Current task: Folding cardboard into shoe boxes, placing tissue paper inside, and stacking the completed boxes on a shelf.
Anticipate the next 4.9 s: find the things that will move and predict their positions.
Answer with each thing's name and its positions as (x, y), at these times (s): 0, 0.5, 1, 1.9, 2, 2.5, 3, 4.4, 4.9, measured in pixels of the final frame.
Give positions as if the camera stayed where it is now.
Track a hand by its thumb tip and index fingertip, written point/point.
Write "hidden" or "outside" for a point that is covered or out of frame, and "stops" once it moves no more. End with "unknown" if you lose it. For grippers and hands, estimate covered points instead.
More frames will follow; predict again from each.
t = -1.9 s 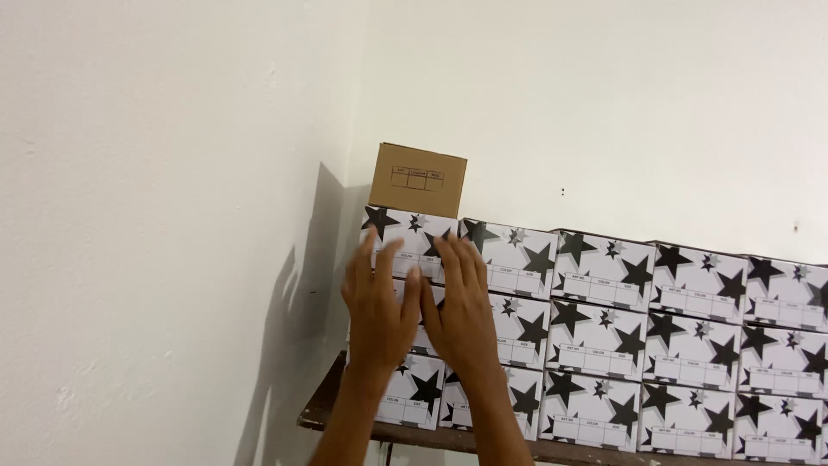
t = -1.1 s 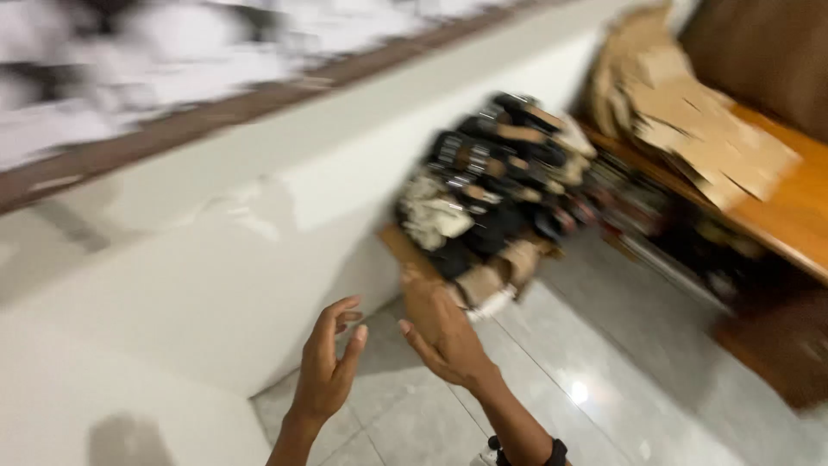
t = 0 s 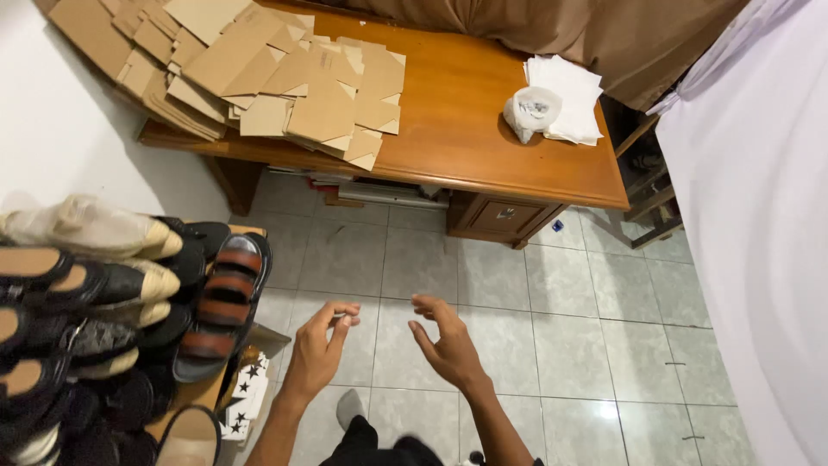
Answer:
brown cardboard shoe box: (323, 106) (323, 106) (323, 106) (346, 88) (342, 80) (356, 63) (387, 51) (450, 94) (440, 101)
left hand: (348, 313)/(353, 309) (347, 144)/(351, 150) (336, 92)/(332, 99) (335, 85)/(340, 78) (329, 63)/(335, 57) (313, 20)/(310, 7) outside (429, 34)/(425, 16) (428, 33)/(425, 18)
right hand: (411, 324)/(413, 300) (402, 155)/(405, 137) (377, 84)/(375, 74) (358, 68)/(346, 55) (358, 57)/(344, 44) outside outside (504, 37)/(508, 41) (501, 33)/outside

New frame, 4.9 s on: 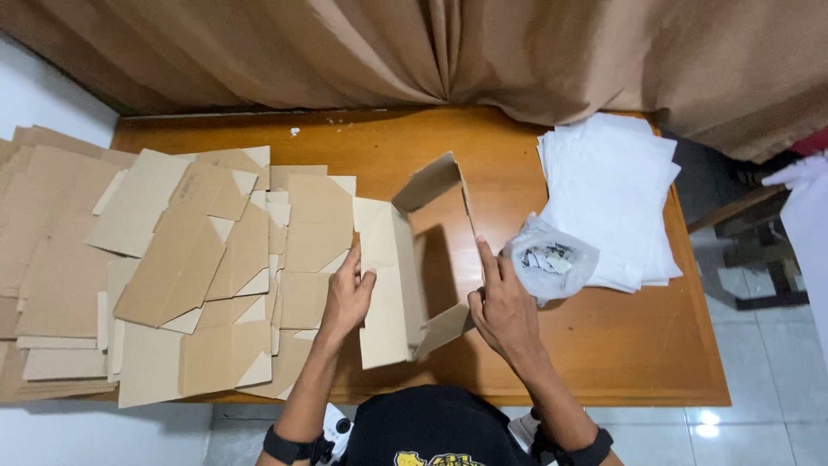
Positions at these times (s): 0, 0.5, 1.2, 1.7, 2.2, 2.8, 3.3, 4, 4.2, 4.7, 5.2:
brown cardboard shoe box: (417, 265) (421, 281) (422, 289) (420, 290) (413, 296) (415, 296) (418, 296) (412, 307) (411, 309) (416, 309) (418, 308)
left hand: (373, 269)/(368, 235) (389, 287)/(381, 257) (420, 313)/(397, 267) (432, 339)/(416, 281) (426, 308)/(411, 273) (429, 309)/(409, 271) (429, 315)/(412, 276) (433, 301)/(406, 266) (433, 303)/(407, 272) stops
right hand: (476, 290)/(482, 237) (450, 306)/(465, 255) (444, 348)/(443, 282) (427, 353)/(439, 286) (424, 355)/(428, 322) (439, 330)/(447, 326) (432, 327)/(439, 321) (442, 271)/(444, 248) (436, 257)/(434, 230) (441, 279)/(432, 265) (440, 295)/(427, 277)

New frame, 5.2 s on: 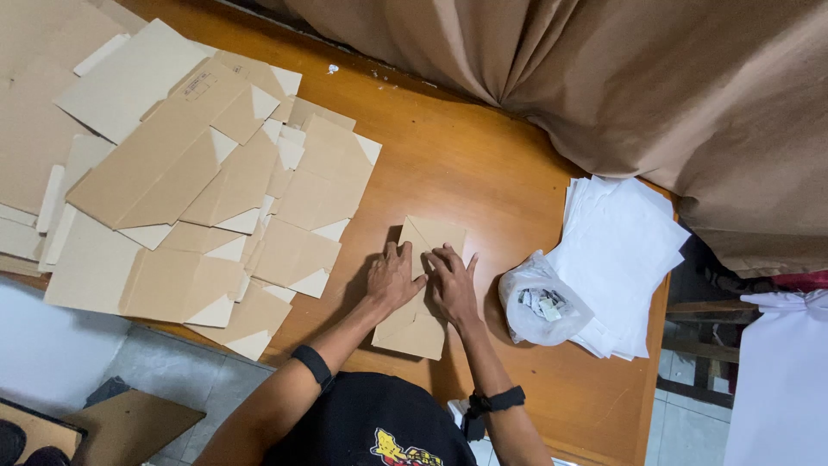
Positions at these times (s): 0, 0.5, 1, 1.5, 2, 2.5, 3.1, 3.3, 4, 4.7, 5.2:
brown cardboard shoe box: (419, 287) (418, 291) (389, 294) (379, 310) (411, 251) (411, 250) (419, 245) (420, 252) (419, 238) stops
white tissue paper sheet: (621, 263) (621, 263) (621, 263) (621, 263) (621, 263) (621, 263) (621, 263) (621, 263) (621, 263) (621, 263) (675, 224)
left hand: (425, 280)/(407, 250) (437, 246)/(437, 219) (396, 238)/(366, 217) (347, 267)/(325, 260) (361, 262)/(344, 235) (366, 285)/(342, 265) (361, 281)/(352, 249) (361, 287)/(354, 254) (398, 308)/(390, 265) (562, 321)/(551, 293) (570, 297)/(587, 272)
right hand: (435, 278)/(428, 257) (433, 323)/(461, 302) (427, 331)/(440, 302) (447, 292)/(457, 289) (457, 288)/(482, 271) (448, 302)/(486, 277) (449, 303)/(479, 280) (452, 309)/(479, 288) (471, 338)/(506, 321) (571, 331)/(592, 316) (569, 300)/(588, 272)

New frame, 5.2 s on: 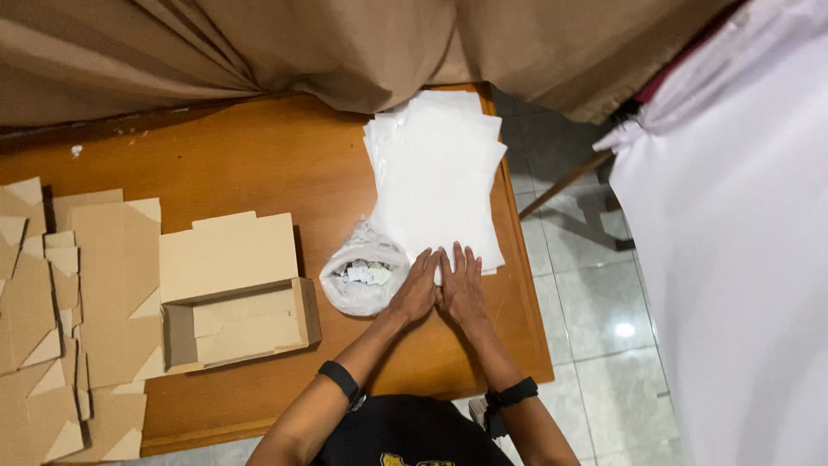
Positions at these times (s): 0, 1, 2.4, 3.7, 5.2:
white tissue paper sheet: (440, 188) (450, 231) (454, 369) (273, 349) (259, 378)
left hand: (430, 286)/(440, 251) (433, 315)/(434, 276) (406, 346)/(398, 339) (229, 343)/(221, 334) (270, 394)/(258, 353)
right hand: (438, 286)/(445, 249) (454, 312)/(446, 272) (405, 369)/(410, 351) (353, 328)/(381, 296) (331, 366)/(309, 331)

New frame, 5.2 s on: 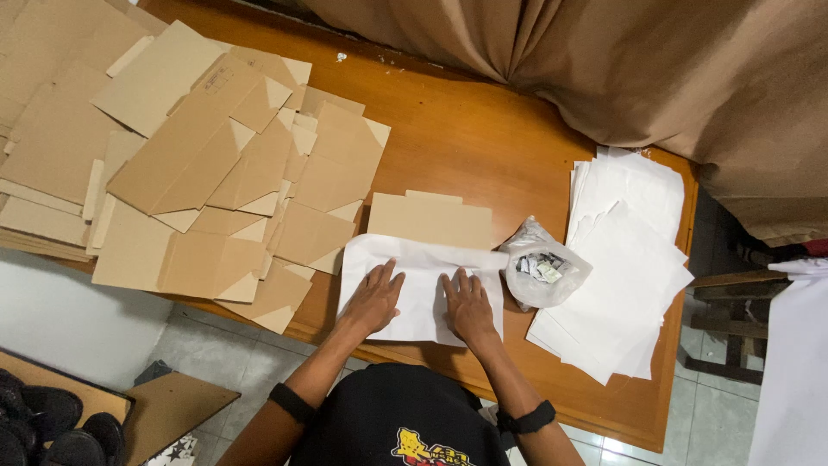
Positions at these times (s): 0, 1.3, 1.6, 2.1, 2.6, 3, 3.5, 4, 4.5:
brown cardboard shoe box: (431, 227) (431, 227) (431, 227) (431, 227) (431, 227) (431, 227) (431, 227) (431, 227) (401, 278)
white tissue paper sheet: (422, 290) (425, 294) (423, 296) (424, 295) (397, 297) stops
small white silica gel packet: hidden hidden hidden hidden hidden (506, 275) (505, 284) (427, 299) (388, 312)
left hand: (397, 311)/(400, 273) (390, 299)/(404, 275) (384, 306)/(409, 272) (393, 290)/(405, 273) (478, 297)/(480, 283) (497, 305)/(501, 281) (495, 303)/(497, 279) (422, 311)/(419, 291) (407, 350)/(390, 324)
right hand: (450, 311)/(446, 274) (452, 304)/(450, 277) (450, 305)/(450, 279) (435, 312)/(448, 282) (495, 306)/(500, 291) (521, 292)/(518, 275) (513, 290)/(512, 284) (446, 304)/(439, 293) (433, 312)/(435, 302)

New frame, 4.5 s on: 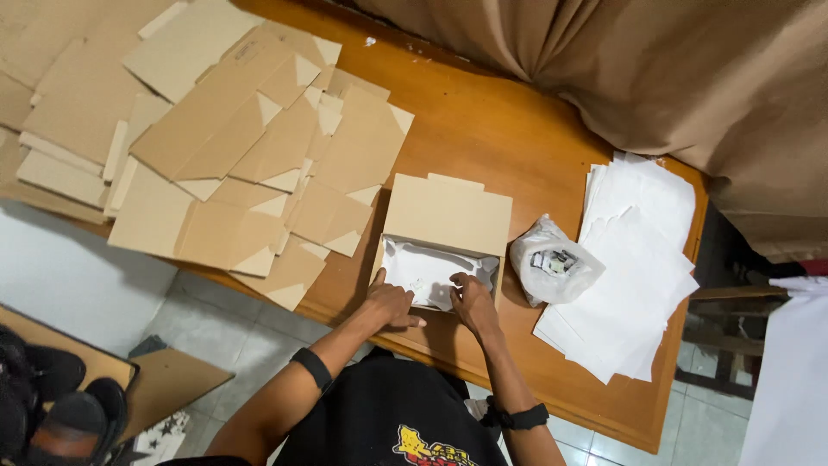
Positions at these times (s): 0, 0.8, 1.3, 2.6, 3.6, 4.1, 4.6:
brown cardboard shoe box: (444, 246) (430, 247) (427, 265) (436, 255) (435, 257) (435, 256) (428, 248)
left hand: (423, 325)/(405, 299) (371, 232)/(369, 212) (356, 207)/(372, 211) (393, 281)/(387, 236) (395, 278)/(386, 234) (389, 274)/(384, 236) (384, 245)/(368, 201)
right hand: (451, 289)/(453, 280) (491, 261)/(503, 242) (533, 254)/(498, 252) (444, 294)/(472, 260) (443, 296)/(467, 262) (442, 294)/(466, 260) (444, 287)/(459, 273)

